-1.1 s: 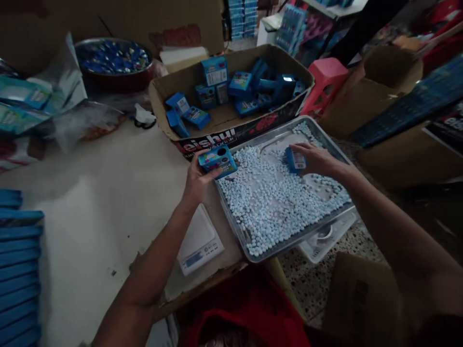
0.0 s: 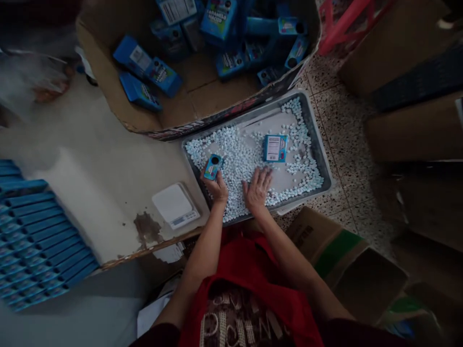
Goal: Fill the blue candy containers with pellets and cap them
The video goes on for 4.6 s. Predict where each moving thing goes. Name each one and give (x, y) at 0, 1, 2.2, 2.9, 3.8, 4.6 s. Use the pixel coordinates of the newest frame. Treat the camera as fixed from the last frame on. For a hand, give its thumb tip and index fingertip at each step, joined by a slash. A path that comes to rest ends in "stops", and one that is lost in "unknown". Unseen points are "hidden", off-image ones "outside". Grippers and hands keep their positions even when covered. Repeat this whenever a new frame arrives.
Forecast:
blue candy container: (213, 168) (218, 155) (221, 166) (222, 164) (202, 168) (217, 171)
left hand: (218, 166)/(207, 166) (222, 161)/(212, 157) (226, 169)/(219, 161) (226, 167)/(220, 160) (205, 173)/(196, 167) (221, 176)/(214, 167)
right hand: (243, 180)/(255, 168) (249, 151)/(247, 154) (246, 124)/(241, 143) (249, 130)/(235, 150) (223, 156)/(225, 154) (236, 137)/(233, 156)

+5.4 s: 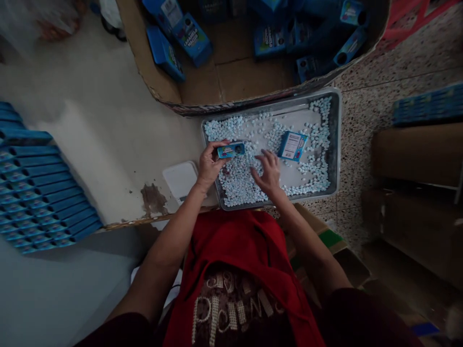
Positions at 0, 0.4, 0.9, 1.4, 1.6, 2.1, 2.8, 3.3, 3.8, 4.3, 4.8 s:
blue candy container: (231, 150) (223, 151) (231, 157) (228, 157) (232, 147) (224, 152) (203, 149) (182, 137) stops
blue candy container: (292, 146) (292, 146) (292, 146) (292, 146) (292, 146) (292, 146) (292, 146) (292, 146) (292, 146) (245, 178) (199, 181)
left hand: (234, 156)/(225, 146) (226, 159)/(217, 148) (234, 162)/(227, 152) (232, 161)/(226, 152) (232, 152)/(226, 144) (223, 158)/(218, 150) (205, 157)/(195, 148) (185, 141)/(174, 135) (190, 150)/(175, 145) (245, 195)/(241, 162) (203, 184)/(189, 180)
right hand: (248, 166)/(251, 160) (246, 147)/(249, 151) (261, 136)/(256, 152) (257, 153)/(259, 154) (252, 173)/(254, 172) (206, 206)/(200, 193) (237, 202)/(236, 196) (283, 177)/(292, 166) (276, 153)/(304, 138) (246, 185)/(240, 176) (217, 146)/(212, 141)

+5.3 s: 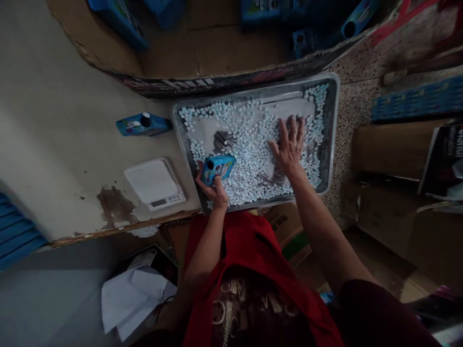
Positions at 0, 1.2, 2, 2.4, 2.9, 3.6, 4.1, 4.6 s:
blue candy container: (218, 169) (239, 154) (243, 155) (220, 147) (208, 152) (224, 161) (224, 159) (200, 159)
left hand: (217, 175)/(203, 168) (240, 159)/(235, 149) (246, 159)/(241, 150) (225, 152)/(215, 142) (210, 161)/(201, 150) (224, 168)/(222, 158) (223, 163)/(220, 152) (203, 167)/(188, 155)
right hand: (266, 141)/(275, 123) (307, 131)/(293, 140) (306, 132)/(280, 145) (242, 184)/(246, 162) (233, 144)/(242, 140) (281, 134)/(261, 160) (266, 129)/(263, 132) (212, 149)/(217, 139)

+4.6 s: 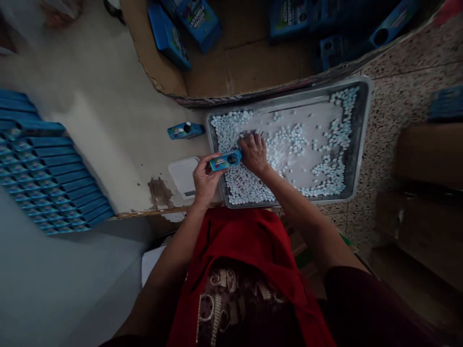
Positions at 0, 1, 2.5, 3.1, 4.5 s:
blue candy container: (226, 160) (242, 161) (149, 133) stops
blue candy container: (199, 19) (199, 19) hidden (239, 178) (255, 137)
left hand: (228, 167)/(217, 157) (242, 167)/(238, 158) (121, 160)/(118, 158) (239, 191)/(226, 164) (256, 140)/(239, 129)
right hand: (236, 151)/(240, 141) (301, 138)/(279, 155) unknown

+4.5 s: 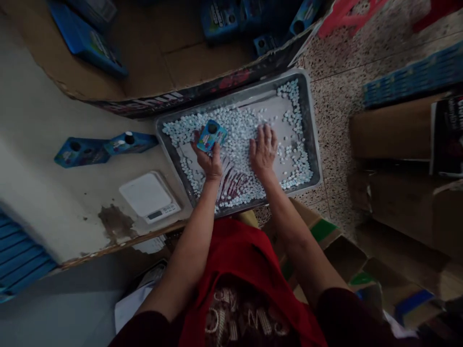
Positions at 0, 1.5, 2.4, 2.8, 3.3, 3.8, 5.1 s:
blue candy container: (212, 137) (216, 156) (193, 158) (187, 162) (206, 170) (208, 169) (199, 171)
left hand: (216, 141)/(198, 133) (220, 158)/(212, 151) (196, 162)/(186, 154) (190, 167)/(182, 159) (210, 174)/(205, 164) (203, 175)/(202, 165) (202, 178)/(195, 167)
right hand: (253, 140)/(259, 127) (262, 121)/(243, 136) (218, 115)/(238, 103) (220, 148)/(226, 152) (235, 141)/(227, 165) (243, 155)/(227, 173) (210, 150)/(211, 165)

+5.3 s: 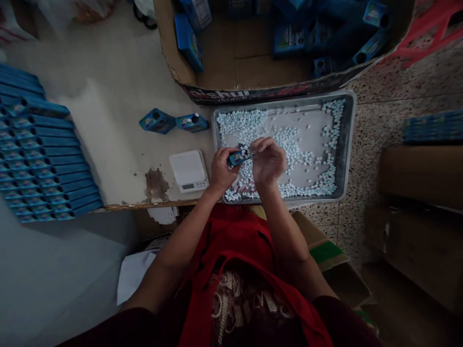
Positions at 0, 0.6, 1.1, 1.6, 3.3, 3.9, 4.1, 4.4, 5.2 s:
blue candy container: (239, 156) (237, 150) (136, 164) (146, 151) stops
blue candy container: outside outside outside outside (246, 145) (264, 136) (255, 141) (255, 148) (252, 149)
left hand: (239, 162)/(239, 153) (236, 157)/(236, 145) (141, 163)/(124, 167) (145, 154)/(121, 149) (243, 150)/(243, 137) (267, 142)/(256, 133) (262, 147)/(251, 138) (261, 153)/(255, 143) (255, 154)/(250, 144)
right hand: (279, 139)/(263, 153) (281, 159)/(284, 160) (290, 32)/(304, 13) (263, 27)/outside (257, 144)/(254, 133) (291, 135)/(284, 139) (304, 132)/(295, 136) (302, 122)/(285, 130) (293, 138)/(266, 131)

